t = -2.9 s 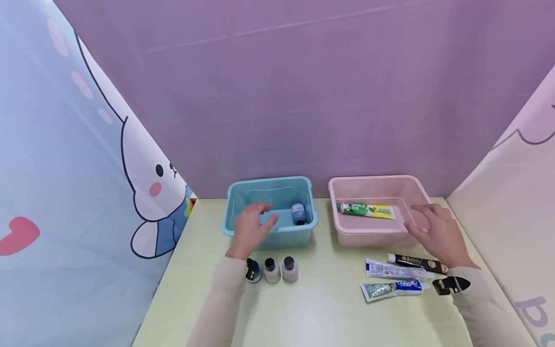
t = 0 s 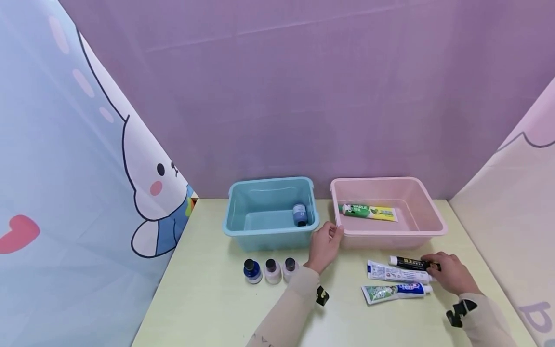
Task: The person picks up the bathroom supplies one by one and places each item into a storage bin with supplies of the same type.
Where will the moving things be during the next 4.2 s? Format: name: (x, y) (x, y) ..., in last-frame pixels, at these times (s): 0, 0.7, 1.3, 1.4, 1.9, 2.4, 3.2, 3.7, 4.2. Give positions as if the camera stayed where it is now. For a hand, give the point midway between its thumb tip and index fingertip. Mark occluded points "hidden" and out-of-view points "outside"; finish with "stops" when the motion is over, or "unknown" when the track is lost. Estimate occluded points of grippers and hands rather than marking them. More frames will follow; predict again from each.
black toothpaste tube: (419, 265) (419, 265) (419, 266) (419, 266) (419, 265) (418, 264) (419, 258) (418, 253) (417, 250)

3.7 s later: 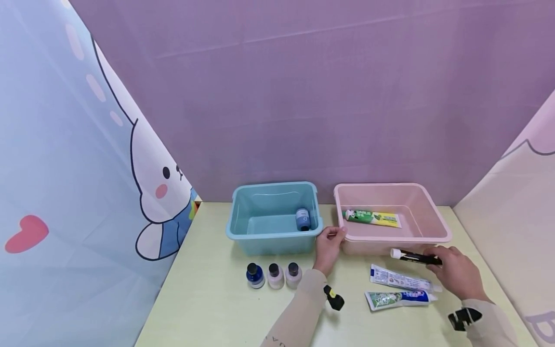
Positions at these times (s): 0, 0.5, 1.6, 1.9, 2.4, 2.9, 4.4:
black toothpaste tube: (421, 258) (421, 256) (421, 248) (420, 244) (417, 238) (414, 232) (404, 218)
right hand: (426, 264) (426, 261) (426, 251) (423, 247) (421, 241) (416, 235) (408, 221)

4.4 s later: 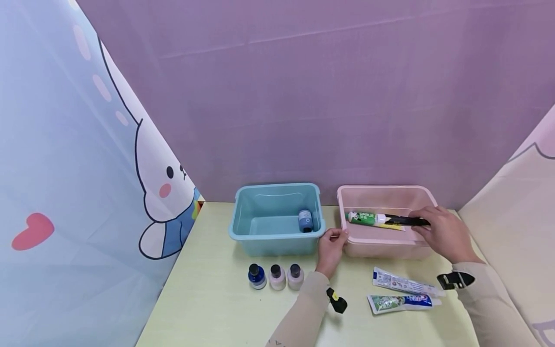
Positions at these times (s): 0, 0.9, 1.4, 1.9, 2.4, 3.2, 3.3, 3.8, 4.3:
black toothpaste tube: (408, 221) (401, 211) (396, 209) (389, 208) (382, 209) (375, 211) (374, 211) (373, 216) (373, 218)
right hand: (411, 224) (403, 213) (399, 211) (392, 210) (386, 212) (381, 214) (381, 215) stops

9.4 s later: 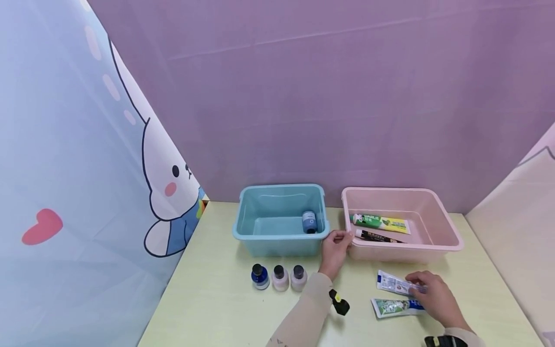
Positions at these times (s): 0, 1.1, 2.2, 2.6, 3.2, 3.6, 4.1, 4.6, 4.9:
white toothpaste tube with blue print: (410, 288) (411, 288) (411, 288) (411, 288) (411, 289) (410, 289) (409, 283) (409, 277) (409, 274)
right hand: (407, 287) (405, 287) (403, 287) (402, 287) (403, 288) (403, 288) (403, 284) (405, 276) (405, 274)

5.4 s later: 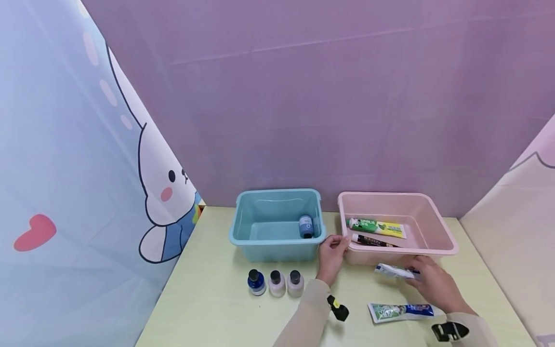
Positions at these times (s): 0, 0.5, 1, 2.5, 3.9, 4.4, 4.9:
white toothpaste tube with blue print: (407, 274) (408, 275) (407, 273) (409, 266) (409, 254) (408, 249) (405, 242)
right hand: (404, 277) (403, 278) (403, 276) (406, 269) (405, 257) (403, 252) (401, 245)

